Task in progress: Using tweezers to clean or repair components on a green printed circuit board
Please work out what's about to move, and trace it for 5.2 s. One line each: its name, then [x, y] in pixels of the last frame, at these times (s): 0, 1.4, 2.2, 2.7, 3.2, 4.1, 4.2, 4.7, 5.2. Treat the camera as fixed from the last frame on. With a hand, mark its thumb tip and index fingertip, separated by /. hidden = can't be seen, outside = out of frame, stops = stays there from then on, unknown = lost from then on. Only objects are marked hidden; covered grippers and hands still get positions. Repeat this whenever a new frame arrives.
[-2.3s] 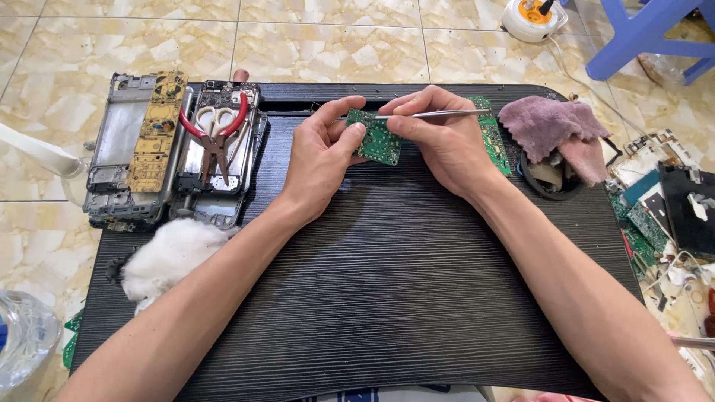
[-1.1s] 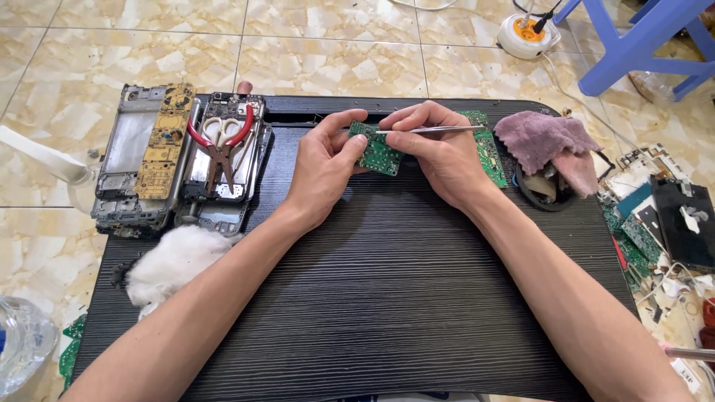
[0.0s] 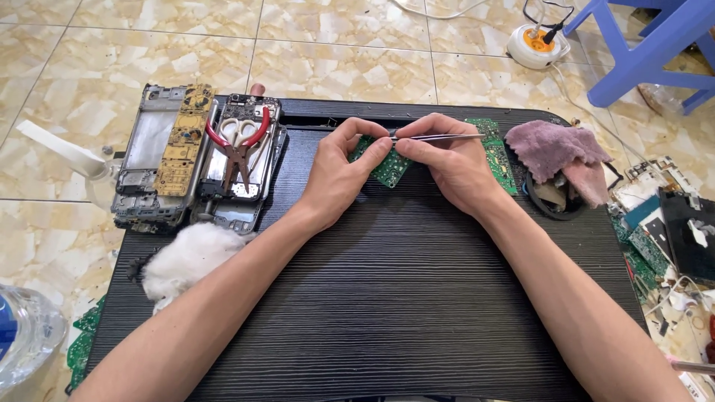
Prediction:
small square green circuit board: [381, 161] [383, 161] [382, 161] [379, 159] [381, 155] [369, 146] [366, 146] [354, 146] [360, 148]
metal tweezers: [431, 137] [432, 138] [427, 137] [421, 137] [415, 132] [440, 126] [436, 126] [421, 125] [418, 134]
left hand: [388, 138]/[388, 128] [392, 144]/[396, 127] [385, 139]/[390, 133] [386, 135]/[385, 129] [378, 135]/[377, 123] [375, 148]/[357, 108] [374, 147]/[357, 109] [360, 148]/[343, 112] [361, 149]/[348, 113]
right hand: [397, 146]/[401, 132] [395, 147]/[400, 130] [398, 143]/[402, 130] [400, 144]/[405, 133] [408, 139]/[411, 126] [400, 131]/[410, 127] [394, 128]/[408, 125] [376, 130]/[394, 127] [373, 138]/[392, 133]

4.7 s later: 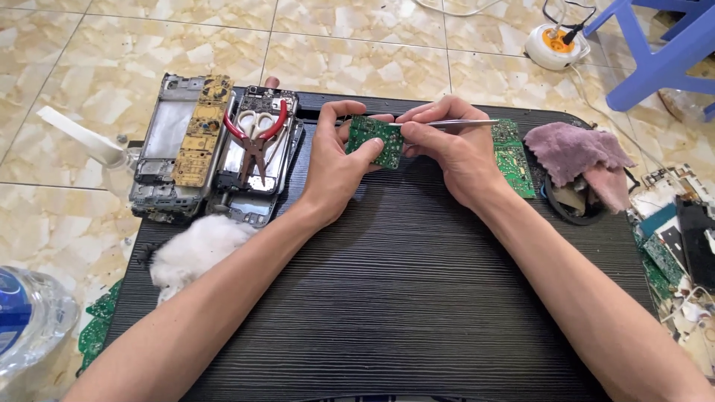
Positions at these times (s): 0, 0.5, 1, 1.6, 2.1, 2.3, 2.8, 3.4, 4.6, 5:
left hand: [380, 144]/[364, 108] [381, 146]/[369, 108] [384, 146]/[374, 112] [384, 146]/[375, 111] [384, 146]/[375, 110] [385, 147]/[376, 111] [385, 147]/[377, 110] [387, 140]/[390, 119] [392, 145]/[385, 112] [395, 147]/[388, 112]
right hand: [398, 127]/[416, 124] [394, 135]/[413, 130] [391, 136]/[409, 130] [393, 134]/[410, 129] [390, 137]/[409, 133] [389, 139]/[407, 133] [394, 133]/[410, 129] [392, 138]/[408, 131] [397, 130]/[412, 128] [400, 121]/[417, 122]

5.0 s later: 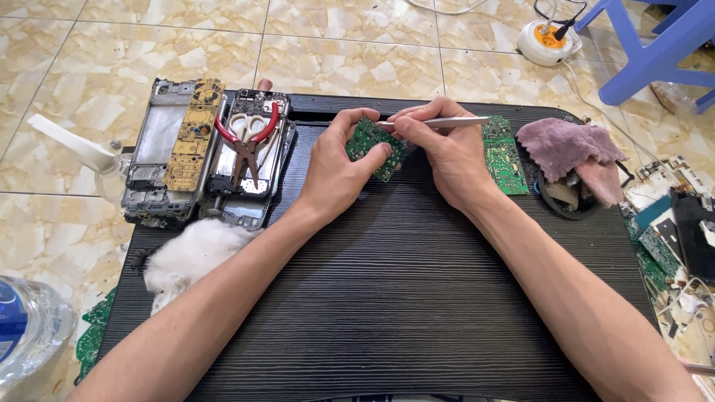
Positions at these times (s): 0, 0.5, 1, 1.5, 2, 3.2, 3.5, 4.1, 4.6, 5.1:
metal tweezers: [432, 122] [432, 122] [431, 126] [424, 128] [420, 125] [406, 141] [408, 140] [408, 141] stops
left hand: [385, 146]/[378, 111] [382, 145]/[376, 109] [391, 152]/[374, 102] [399, 148]/[391, 110] [388, 131]/[389, 119] [382, 133]/[383, 131] stops
right hand: [390, 120]/[407, 121] [384, 127]/[402, 126] [390, 130]/[405, 127] [384, 136]/[393, 127] [397, 126]/[406, 121] unknown

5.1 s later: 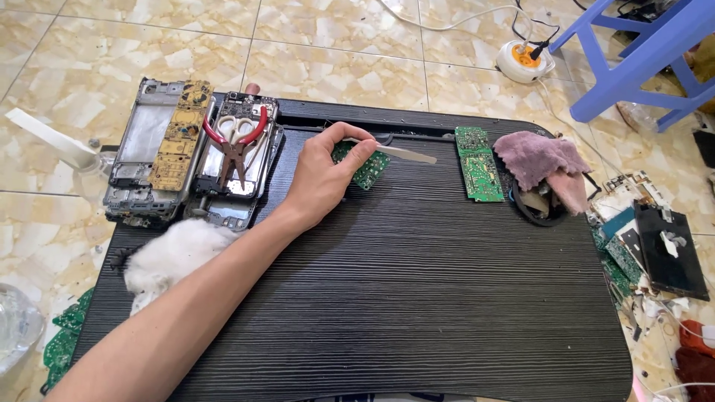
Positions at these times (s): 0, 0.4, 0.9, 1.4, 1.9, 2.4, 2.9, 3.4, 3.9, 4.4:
small square green circuit board: [362, 164] [366, 162] [362, 161] [377, 145] stops
metal tweezers: [391, 151] [396, 149] [397, 140] [429, 138] [438, 144] [437, 147] [432, 150] [436, 144] [441, 143] [442, 147]
left hand: [373, 140]/[374, 138] [377, 138]/[376, 143] [370, 133]/[370, 133] [377, 154]/[374, 109] [376, 166]/[373, 114] [375, 166]/[369, 111] [373, 166]/[366, 118] [377, 163]/[371, 120] [377, 156]/[370, 118] [382, 162]/[371, 120]

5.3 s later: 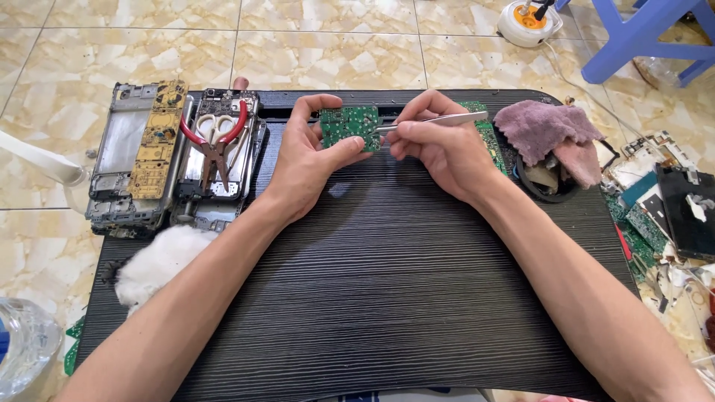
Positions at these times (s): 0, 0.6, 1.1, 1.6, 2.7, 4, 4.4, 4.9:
left hand: [357, 142]/[336, 104] [355, 141]/[335, 102] [360, 148]/[344, 105] [355, 148]/[347, 100] [358, 148]/[349, 100] [354, 124]/[352, 111] stops
right hand: [400, 129]/[402, 121] [402, 127]/[403, 118] [410, 117]/[412, 109] [404, 120]/[405, 113] [403, 118]/[405, 110] [389, 136]/[395, 121] [388, 134]/[398, 125] [387, 136]/[397, 129]

